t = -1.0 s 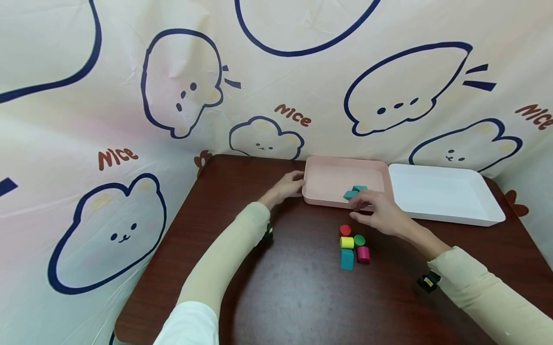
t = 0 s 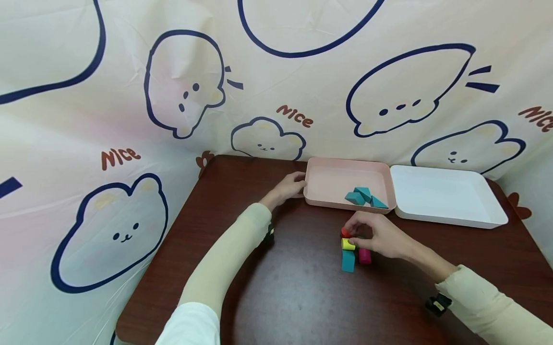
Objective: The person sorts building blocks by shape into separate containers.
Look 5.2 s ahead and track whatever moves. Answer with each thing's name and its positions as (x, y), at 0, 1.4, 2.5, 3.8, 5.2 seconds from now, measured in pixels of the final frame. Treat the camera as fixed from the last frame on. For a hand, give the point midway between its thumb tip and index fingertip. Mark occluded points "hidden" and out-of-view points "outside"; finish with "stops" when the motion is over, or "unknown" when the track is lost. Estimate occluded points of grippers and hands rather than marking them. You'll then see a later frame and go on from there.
teal triangular block: (348, 261) (347, 265) (345, 268) (333, 252) (338, 224)
right hand: (342, 237) (339, 259) (339, 265) (332, 252) (338, 224)

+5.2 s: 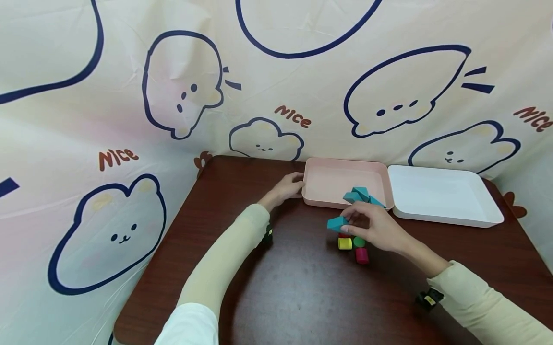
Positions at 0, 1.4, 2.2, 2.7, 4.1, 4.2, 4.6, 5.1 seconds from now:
teal triangular block: (336, 224) (368, 183) (374, 178) (375, 179) (376, 191) stops
right hand: (336, 224) (368, 182) (373, 176) (375, 178) (377, 179) (377, 179) (382, 179) (393, 178)

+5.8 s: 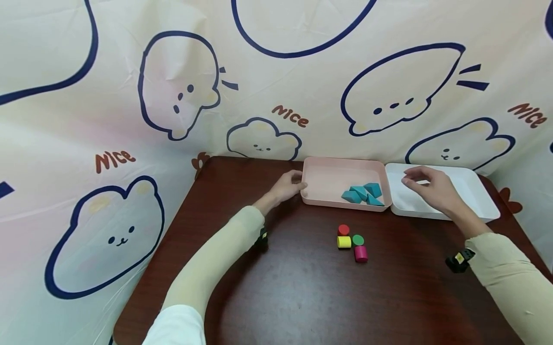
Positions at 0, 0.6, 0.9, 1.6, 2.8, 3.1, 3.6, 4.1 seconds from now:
left hand: (298, 178) (306, 174) (320, 185) (340, 220) (338, 230) stops
right hand: (398, 175) (402, 178) (413, 180) (445, 185) (491, 188) (498, 191) (492, 198) (492, 202)

